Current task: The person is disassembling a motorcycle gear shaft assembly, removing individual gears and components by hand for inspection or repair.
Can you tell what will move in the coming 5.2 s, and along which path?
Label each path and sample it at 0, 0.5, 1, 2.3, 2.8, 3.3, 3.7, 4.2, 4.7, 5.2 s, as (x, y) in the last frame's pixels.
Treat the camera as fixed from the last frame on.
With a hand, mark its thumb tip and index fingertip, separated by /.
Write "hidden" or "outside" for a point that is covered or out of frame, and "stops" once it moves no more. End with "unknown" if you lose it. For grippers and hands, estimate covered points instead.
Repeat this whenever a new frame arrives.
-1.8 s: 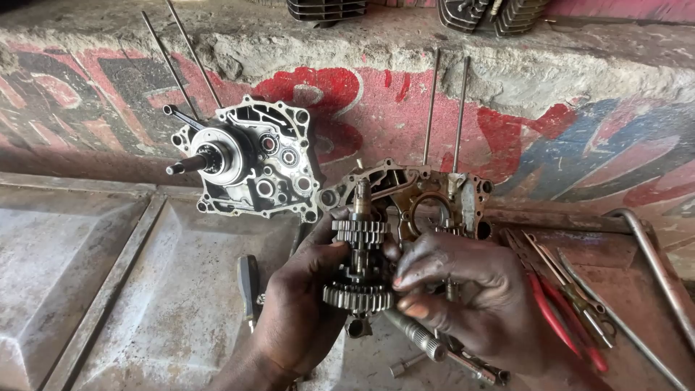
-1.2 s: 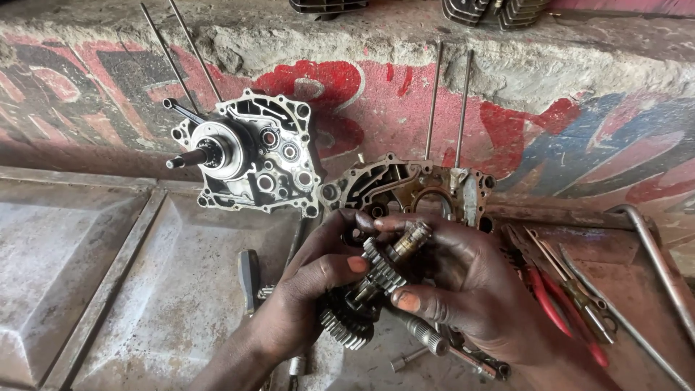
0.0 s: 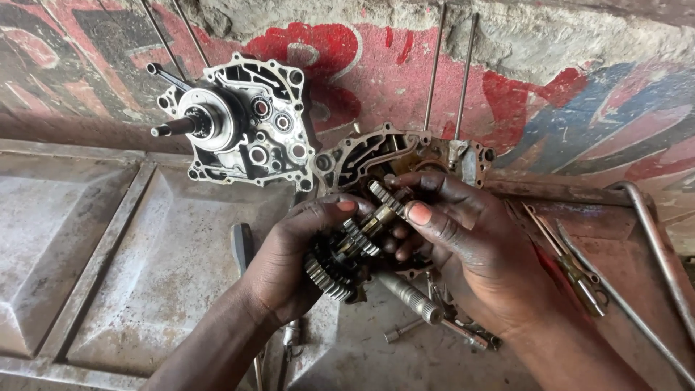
splined gear shaft with end gear: (352, 245) (352, 247) (356, 257) (361, 260) (355, 253) (355, 261) (360, 259) (351, 236) (349, 240) (369, 268)
large steel gear: (390, 201) (384, 207) (394, 228) (440, 214) (440, 210) (445, 227) (436, 227) (464, 239) (453, 248) (443, 248)
small steel gear: (361, 238) (361, 239) (359, 248) (401, 221) (400, 219) (412, 233) (399, 227) (453, 204) (433, 217) (402, 219)
left hand: (351, 206)/(373, 210) (350, 202)/(381, 181) (335, 243)/(355, 189) (375, 234)/(383, 218) (372, 227)/(387, 209) (373, 234)/(384, 226) (379, 232)/(384, 218) (355, 214)/(367, 198) (350, 214)/(370, 201) (381, 232)/(403, 207)
right hand: (414, 212)/(397, 188) (407, 226)/(406, 178) (418, 256)/(424, 185) (426, 233)/(423, 204) (434, 234)/(410, 193) (439, 220)/(415, 205) (407, 258)/(391, 203) (490, 187)/(428, 212) (467, 193)/(420, 228) (427, 199)/(407, 222)

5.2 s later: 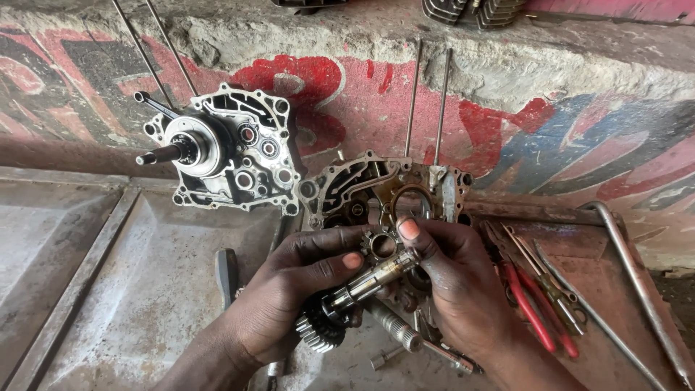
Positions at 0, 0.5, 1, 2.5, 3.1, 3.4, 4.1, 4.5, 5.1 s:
splined gear shaft with end gear: (350, 295) (334, 265) (279, 224) (314, 250) (347, 304) (351, 304) (351, 302) (353, 302) (357, 301)
large steel gear: (421, 274) (424, 251) (439, 325) (428, 234) (420, 259) (426, 259) (432, 255) (426, 252) (422, 251)
small steel gear: (381, 245) (349, 213) hidden (313, 202) (366, 245) (366, 242) (368, 245) stops
small metal bushing ring: hidden hidden hidden (367, 203) (377, 250) (375, 241) (374, 250) (370, 251) (370, 257)
left hand: (360, 260)/(382, 233) (335, 237)/(337, 224) (267, 192)/(284, 180) (296, 201)/(323, 209) (363, 255)/(369, 261) (358, 252)/(370, 257) (359, 248)/(368, 261) (368, 258)/(370, 261) (370, 265)/(374, 264)
right hand: (404, 226)/(387, 249) (404, 235)/(393, 222) (349, 305)/(335, 291) (375, 220)/(374, 207) (380, 268)/(385, 269) (377, 257)/(372, 252) (370, 272)/(366, 238) (370, 263)/(366, 237) (377, 258)/(375, 235)

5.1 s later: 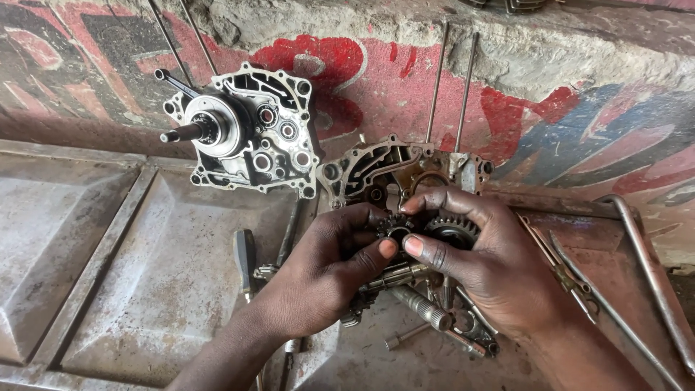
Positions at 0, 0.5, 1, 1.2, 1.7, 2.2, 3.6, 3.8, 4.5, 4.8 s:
splined gear shaft with end gear: (386, 279) (387, 280) (389, 282) (386, 282) (377, 282) (378, 279) (370, 304) (368, 304) (371, 318) (370, 320)
large steel gear: (451, 234) (447, 236) (447, 234) (448, 231) (453, 237) (463, 226) (445, 238) (446, 245) (437, 251) (437, 260)
small steel gear: (395, 230) (397, 234) (396, 233) (398, 232) (394, 226) (386, 221) (365, 248) (361, 249) (375, 243) (374, 247)
small metal bushing ring: (399, 238) (401, 238) (402, 237) (404, 237) (398, 228) (415, 204) (392, 236) (385, 239) (385, 249) (394, 240)
left hand: (399, 245)/(403, 244) (402, 247)/(398, 256) (404, 250)/(400, 254) (390, 231)/(392, 255) (391, 240)/(396, 235) (381, 234)/(388, 226) (351, 225)/(390, 219) (355, 228)/(393, 217) (357, 262)/(403, 215) (357, 264)/(403, 216)
right hand: (406, 239)/(403, 217) (402, 236)/(408, 220) (406, 236)/(395, 219) (414, 236)/(395, 216) (397, 237)/(419, 240) (424, 221)/(422, 219) (402, 250)/(400, 238) (392, 257)/(386, 257) (387, 264)/(379, 240) (385, 265)/(371, 240)

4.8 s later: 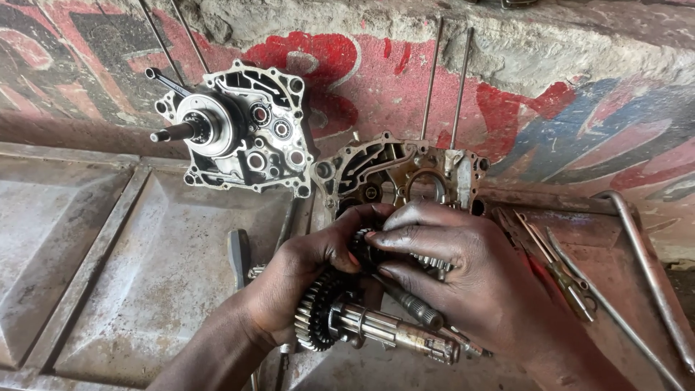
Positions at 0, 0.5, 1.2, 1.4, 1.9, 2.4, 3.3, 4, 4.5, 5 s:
splined gear shaft with end gear: (365, 323) (363, 294) (363, 315) (366, 312) (366, 312) (366, 305) (366, 298) (353, 254) (356, 256) (357, 267)
large steel gear: (431, 261) (452, 239) (438, 246) (438, 248) hidden hidden hidden (456, 236) (448, 246) (455, 256)
small steel gear: (368, 248) (357, 237) (362, 256) (362, 255) (362, 254) (361, 257) (363, 268) (418, 207) (381, 239) (377, 259)
small metal bushing ring: (387, 241) (401, 226) (387, 231) (383, 235) hidden hidden hidden (331, 223) (327, 216) hidden
left hand: (350, 266)/(398, 216) (350, 241)/(385, 217) (371, 233)/(400, 228) (376, 229)/(397, 236) (376, 231)/(388, 224) (365, 222)/(385, 248) (372, 230)/(382, 236) (336, 200)/(351, 212) (327, 191)/(346, 207) (337, 194)/(354, 234)
right hand: (378, 267)/(364, 241) (405, 250)/(398, 218) (391, 249)/(374, 216) (384, 252)/(384, 235) (400, 263)/(360, 256) (389, 256)/(370, 272) (386, 276)/(362, 287) (453, 215)/(439, 209) (397, 259)/(402, 199) (395, 280)/(386, 232)

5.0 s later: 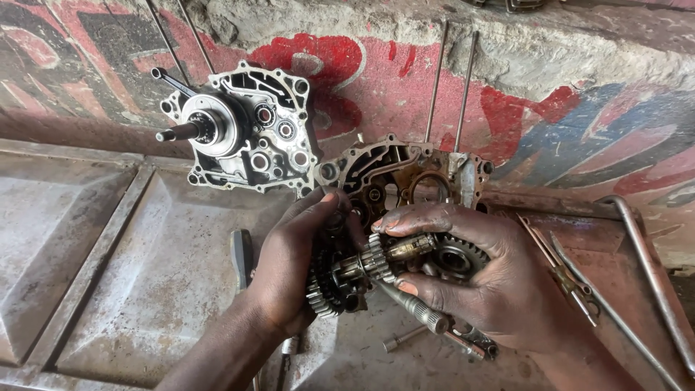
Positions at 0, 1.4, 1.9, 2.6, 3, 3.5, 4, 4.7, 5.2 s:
splined gear shaft with end gear: (358, 266) (381, 248) (360, 261) (371, 226) (372, 228) (375, 228) (371, 230) (378, 233) (379, 230)
large steel gear: (456, 256) (457, 261) (444, 242) (444, 205) (451, 211) (443, 196) (430, 212) (396, 234) (399, 232)
small steel gear: (378, 258) (375, 247) (354, 260) (357, 238) (357, 237) (365, 239) (364, 240) (372, 247) (374, 245)
left hand: (339, 193)/(355, 234) (338, 188)/(372, 212) (358, 227)/(401, 214) (357, 198)/(371, 196) (362, 196)/(374, 199) (364, 199)/(367, 207) (361, 201)/(365, 204) (368, 207)/(357, 214) (372, 206)/(347, 212)
right hand: (396, 279)/(388, 232) (387, 265)/(384, 225) (412, 234)/(383, 218) (435, 228)/(439, 195) (446, 205)/(461, 201) (470, 205)/(443, 181) (421, 232)/(436, 213) (414, 267)/(420, 196) (407, 265)/(403, 212)

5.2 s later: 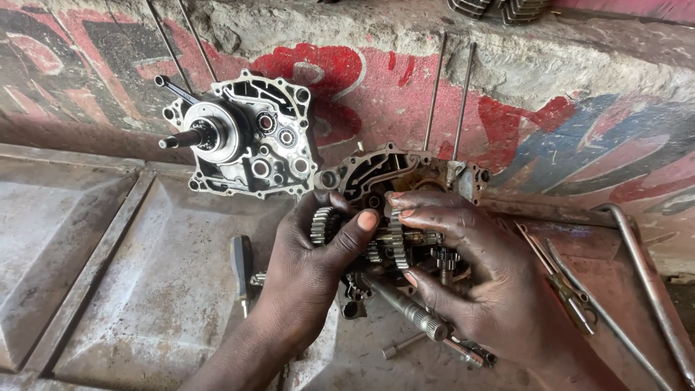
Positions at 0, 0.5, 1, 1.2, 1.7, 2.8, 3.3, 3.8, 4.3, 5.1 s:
splined gear shaft with end gear: (378, 237) (379, 240) (377, 242) (376, 241) (376, 237) (375, 273) (374, 282) (374, 283) (374, 283) (375, 274)
large steel gear: (397, 239) (404, 242) (399, 248) (399, 248) (401, 239) (381, 278) (378, 290) (379, 285) (372, 286) (378, 277)
left hand: (371, 213)/(346, 219) (381, 224)/(349, 215) (391, 231)/(357, 223) (388, 233)/(357, 223) (373, 215)/(349, 215) (362, 235)/(382, 219) (352, 242)/(380, 228) (361, 245)/(400, 224) (356, 240)/(376, 232) (366, 234)/(370, 228)
right hand: (405, 271)/(402, 219) (412, 259)/(404, 210) (423, 260)/(407, 221) (423, 263)/(408, 221) (402, 274)/(418, 208) (402, 315)/(410, 208) (411, 319)/(395, 224) (375, 357)/(388, 210) (388, 323)/(369, 228) (376, 318)/(366, 239)

